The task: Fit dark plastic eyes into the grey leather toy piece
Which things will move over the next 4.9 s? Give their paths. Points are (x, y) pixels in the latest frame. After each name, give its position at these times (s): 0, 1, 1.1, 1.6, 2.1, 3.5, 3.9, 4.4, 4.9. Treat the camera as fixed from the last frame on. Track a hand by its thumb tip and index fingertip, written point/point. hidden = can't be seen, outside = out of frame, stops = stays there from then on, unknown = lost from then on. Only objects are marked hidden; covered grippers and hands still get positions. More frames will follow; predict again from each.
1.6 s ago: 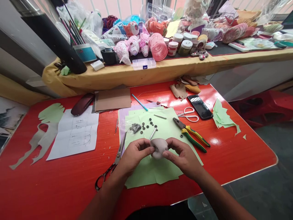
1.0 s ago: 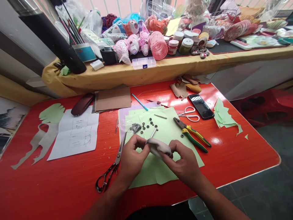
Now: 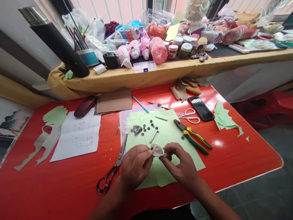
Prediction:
grey leather piece: (157, 151) (161, 151) (160, 151) (160, 150) (160, 151) (158, 172) (157, 169) (157, 175) (157, 174)
left hand: (150, 152)/(153, 153) (150, 150)/(155, 148) (150, 150)/(155, 148) (151, 149)/(156, 148) (151, 149)/(156, 149) (159, 154)/(158, 154) (157, 152)/(158, 152) (158, 155)/(159, 156) (157, 156)/(158, 157)
right hand: (163, 155)/(164, 155) (165, 152)/(161, 146) (164, 153)/(160, 144) (162, 152)/(158, 146) (163, 152)/(159, 147) (162, 150)/(160, 152) (162, 153)/(159, 154) (163, 156)/(161, 159) (163, 156)/(160, 160)

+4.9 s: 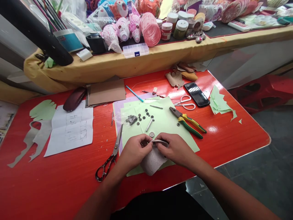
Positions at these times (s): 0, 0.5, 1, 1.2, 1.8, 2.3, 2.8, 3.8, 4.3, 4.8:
grey leather piece: (153, 159) (153, 158) (152, 155) (151, 156) (146, 148) (149, 141) (152, 136) (138, 138) (143, 146) (147, 137)
left hand: (153, 144)/(154, 144) (153, 141)/(154, 142) (150, 140)/(152, 140) (150, 146)/(148, 140) (140, 145)/(142, 144) (142, 146)/(144, 148) (151, 144)/(156, 141) (180, 124)/(177, 125) (144, 113)/(145, 116) (154, 145)/(152, 140)
right hand: (158, 143)/(156, 147) (159, 142)/(156, 145) (158, 142)/(153, 142) (158, 141)/(152, 140) (153, 146)/(145, 140) (153, 138)/(147, 134) (153, 136)/(148, 133) (155, 137)/(152, 130) (157, 140)/(149, 136) (151, 138)/(148, 133)

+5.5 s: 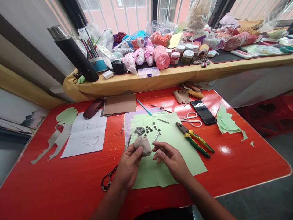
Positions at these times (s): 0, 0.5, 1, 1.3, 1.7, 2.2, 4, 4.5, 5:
grey leather piece: (143, 146) (145, 150) (154, 166) (161, 162) (160, 160) (160, 163) (156, 152) (157, 141) (154, 145)
left hand: (142, 146)/(144, 141) (145, 148)/(148, 143) (155, 162)/(157, 166) (149, 155)/(156, 151) (151, 159)/(154, 160) (152, 155)/(152, 158) (135, 146)/(138, 153) (148, 152)/(152, 150) (152, 150)/(150, 165)
right hand: (156, 150)/(152, 145) (151, 157)/(149, 150) (157, 151)/(156, 158) (165, 145)/(168, 156) (168, 143)/(168, 155) (169, 145)/(166, 158) (166, 142)/(160, 149) (164, 142)/(158, 144) (165, 146)/(158, 147)

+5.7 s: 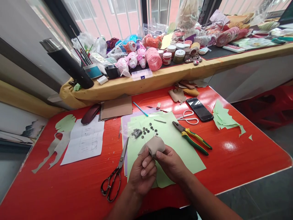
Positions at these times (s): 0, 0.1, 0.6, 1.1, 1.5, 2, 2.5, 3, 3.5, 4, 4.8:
grey leather piece: (154, 146) (154, 146) (151, 144) (148, 145) (148, 147) (159, 149) (158, 166) (153, 160) (154, 161) (150, 156) (154, 170)
left hand: (149, 148)/(146, 161) (149, 148)/(145, 162) (147, 147)/(144, 161) (149, 151)/(141, 168) (148, 153)/(139, 168) (144, 177)/(150, 190) (158, 167)/(158, 145) (154, 160)/(155, 146) (153, 156)/(155, 148) (148, 155)/(146, 145) (149, 164)/(152, 153)
right hand: (156, 152)/(151, 150) (157, 152)/(151, 150) (156, 153)/(149, 145) (154, 150)/(149, 148) (153, 151)/(149, 149) (165, 144)/(157, 145) (158, 151)/(154, 158) (157, 156)/(148, 153) (159, 156)/(148, 154) (157, 161)/(153, 160) (158, 163)/(162, 167)

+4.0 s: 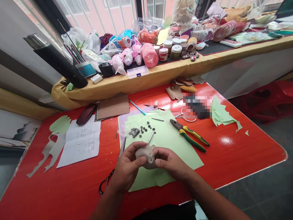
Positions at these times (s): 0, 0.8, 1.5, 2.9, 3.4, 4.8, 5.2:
grey leather piece: (147, 156) (152, 170) (154, 169) (154, 171) (158, 159) (155, 159) (155, 158)
left hand: (145, 155)/(144, 145) (146, 165)/(150, 152) (149, 164)/(152, 149) (147, 158)/(150, 153) (147, 157)/(152, 145) (148, 161)/(147, 151) (147, 161)/(146, 151)
right hand: (155, 161)/(151, 160) (156, 163)/(160, 166) (159, 160)/(163, 166) (159, 161)/(162, 165) (163, 150)/(163, 155) (154, 163)/(151, 160) (154, 162)/(151, 160)

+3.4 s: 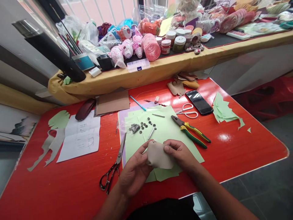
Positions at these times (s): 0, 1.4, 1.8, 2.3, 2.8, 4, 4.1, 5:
left hand: (148, 153)/(153, 141) (149, 157)/(148, 147) (148, 157)/(146, 147) (148, 156)/(147, 145) (147, 154)/(145, 143) (148, 155)/(146, 143) (149, 156)/(147, 143) (146, 156)/(149, 150)
right hand: (164, 146)/(164, 152) (154, 159)/(152, 156) (155, 158)/(152, 156) (155, 157)/(152, 157) (154, 155)/(154, 157) (154, 155)/(153, 159) (155, 156)/(153, 159) (156, 160)/(152, 163)

